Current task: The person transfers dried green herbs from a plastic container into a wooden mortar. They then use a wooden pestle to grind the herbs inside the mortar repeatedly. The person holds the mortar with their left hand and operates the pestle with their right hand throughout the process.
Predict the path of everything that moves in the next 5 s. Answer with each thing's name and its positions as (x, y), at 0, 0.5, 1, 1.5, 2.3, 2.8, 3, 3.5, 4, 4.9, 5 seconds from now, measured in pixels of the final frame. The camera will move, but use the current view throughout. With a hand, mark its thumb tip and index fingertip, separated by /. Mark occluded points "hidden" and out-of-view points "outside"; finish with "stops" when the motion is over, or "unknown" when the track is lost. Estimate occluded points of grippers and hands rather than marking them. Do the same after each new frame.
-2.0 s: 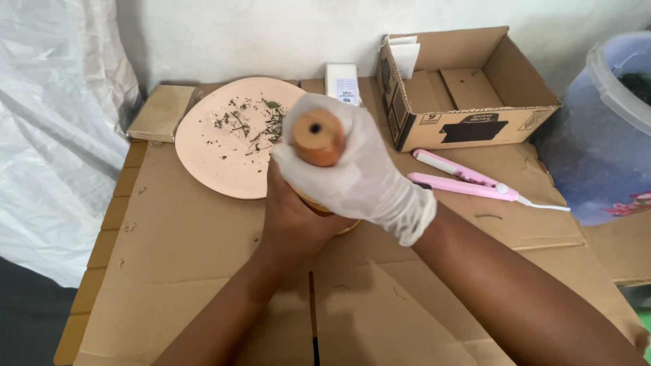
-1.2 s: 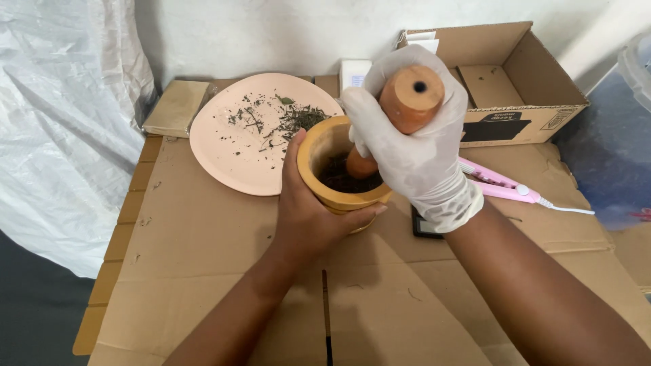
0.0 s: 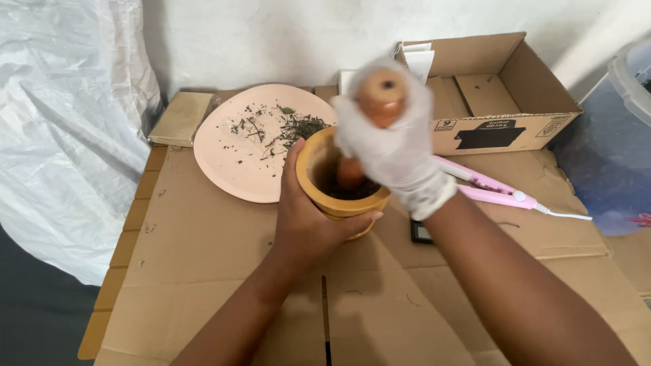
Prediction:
wooden pestle: (368, 135) (355, 156) (365, 144) (342, 133) (331, 130) (382, 144) (381, 129) (344, 160) (358, 156) (359, 138) (346, 142)
right hand: (333, 96)/(348, 105) (316, 146)/(326, 142) (329, 118)/(341, 118) (302, 92)/(315, 102) (288, 100)/(305, 100) (355, 106)/(361, 118) (363, 84)/(371, 91) (305, 147)/(314, 146) (322, 129)/(331, 128) (326, 102)/(338, 109) (313, 112)/(319, 107)

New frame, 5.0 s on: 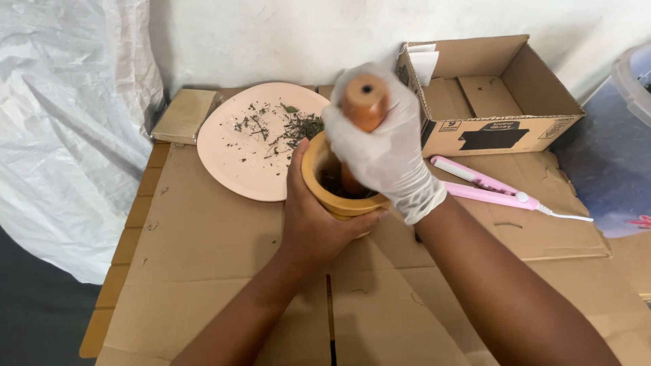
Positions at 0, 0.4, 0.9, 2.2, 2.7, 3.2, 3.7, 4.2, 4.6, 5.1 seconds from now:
wooden pestle: (359, 139) (371, 145) (370, 139) (354, 121) (384, 139) (387, 147) (323, 139) (395, 124) (339, 136) (388, 130)
left hand: (380, 217)/(301, 142) (381, 218)/(302, 142) (378, 215)/(302, 142) (381, 215)/(300, 143) (381, 215)/(301, 142) (381, 215)/(301, 142) (383, 217)/(318, 153) (381, 214)/(302, 141) stops
right hand: (327, 109)/(333, 104) (332, 116)/(343, 115) (340, 101)/(352, 104) (320, 73)/(340, 74) (344, 102)/(355, 106) (333, 125)/(345, 98) (257, 123)/(273, 115) (362, 75)/(371, 78) (288, 97)/(308, 101) (360, 77)/(374, 93)

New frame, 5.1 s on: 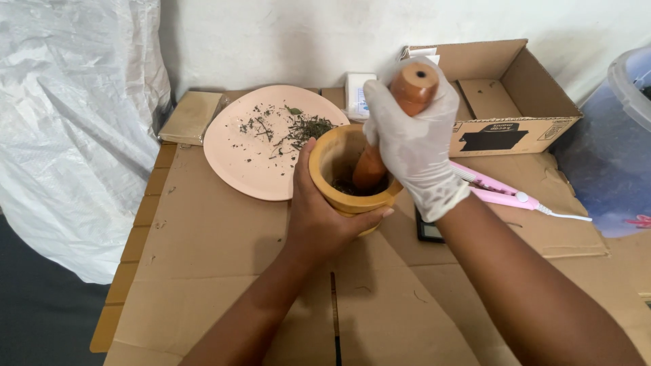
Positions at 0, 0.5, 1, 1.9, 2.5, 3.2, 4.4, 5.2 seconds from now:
wooden pestle: (393, 130) (357, 138) (368, 125) (347, 151) (348, 158) (348, 166) (368, 133) (389, 143)
left hand: (385, 213)/(308, 140) (381, 215)/(307, 143) (382, 211)/(308, 143) (382, 206)/(328, 131) (380, 213)/(322, 143) (379, 212)/(333, 154) (382, 213)/(309, 142) (383, 213)/(308, 141)
right hand: (367, 80)/(379, 94) (315, 106)/(331, 115) (336, 89)/(344, 96) (306, 126)/(319, 128) (309, 135)/(320, 138) (302, 147)/(315, 149) (331, 99)/(346, 112) (348, 112)/(367, 119)

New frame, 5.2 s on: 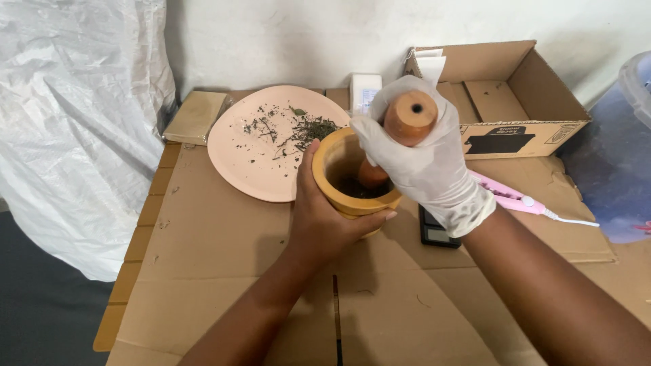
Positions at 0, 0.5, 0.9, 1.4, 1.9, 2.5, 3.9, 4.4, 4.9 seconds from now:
wooden pestle: (394, 145) (366, 148) (456, 171) (432, 170) (387, 149) (403, 134) (369, 130) (399, 144) (369, 145)
wooden mortar: (359, 179) (357, 180) (377, 199) (370, 191) (360, 185) (355, 179) stops
left hand: (386, 215)/(312, 142) (385, 218)/(310, 144) (398, 240)/(325, 165) (399, 232)/(317, 164) (392, 228)/(309, 154) (388, 217)/(304, 150) (386, 217)/(305, 150) (390, 220)/(306, 150) (386, 214)/(306, 151)
right hand: (352, 114)/(372, 121) (323, 121)/(340, 127) (430, 143)/(459, 155) (418, 139)/(436, 146) (343, 139)/(358, 134) (399, 86)/(410, 108) (334, 92)/(346, 95) (364, 110)/(377, 119) (333, 120)/(344, 126)

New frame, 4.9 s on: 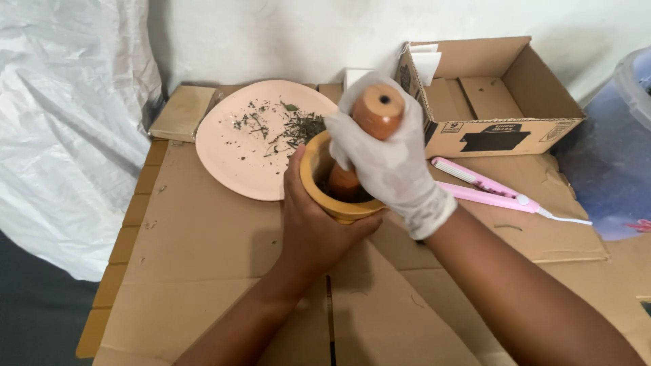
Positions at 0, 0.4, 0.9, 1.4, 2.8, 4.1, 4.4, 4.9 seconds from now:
wooden pestle: (363, 143) (382, 152) (359, 139) (359, 119) (315, 129) (298, 152) (363, 125) (384, 123)
left hand: (381, 213)/(298, 149) (384, 216)/(298, 148) (381, 217)/(300, 147) (382, 217)/(299, 147) (381, 216)/(300, 152) (373, 215)/(322, 166) (381, 220)/(300, 146) (382, 217)/(298, 145)
right hand: (325, 117)/(336, 123) (347, 131)/(356, 140) (325, 102)/(340, 112) (320, 80)/(332, 91) (272, 110)/(287, 113) (266, 150)/(280, 143) (321, 93)/(336, 101) (385, 72)/(394, 94)

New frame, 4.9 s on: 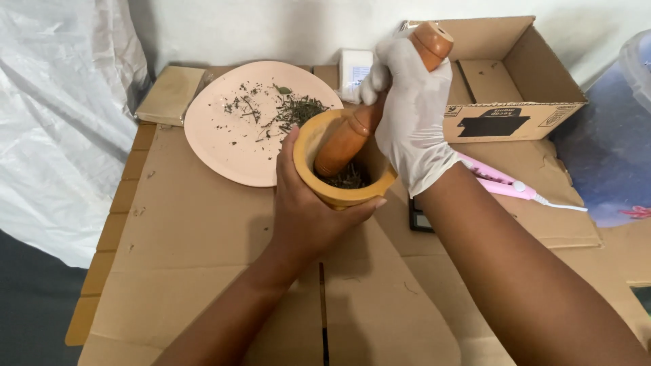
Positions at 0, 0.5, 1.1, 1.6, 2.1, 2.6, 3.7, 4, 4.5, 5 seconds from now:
wooden pestle: (380, 104) (365, 122) (379, 115) (345, 115) (336, 134) (373, 131) (358, 139) (326, 131) (458, 122) (383, 135)
wooden mortar: (344, 162) (343, 162) (343, 161) (343, 163) (342, 164) (343, 162) (343, 162) (344, 165) (362, 181) (352, 176)
left hand: (378, 203)/(291, 128) (378, 204)/(292, 130) (379, 204)/(292, 131) (376, 207)/(294, 131) (371, 203)/(294, 131) (376, 206)/(291, 131) (374, 201)/(293, 134) (378, 205)/(294, 135) (394, 211)/(305, 157) (386, 217)/(299, 148)
right hand: (381, 48)/(391, 72) (331, 86)/(345, 98) (369, 89)/(373, 88) (306, 88)/(314, 85) (298, 116)/(311, 121) (342, 91)/(355, 103) (326, 118)/(333, 119) (289, 108)/(301, 107) (438, 100)/(466, 94) (352, 95)/(366, 107)

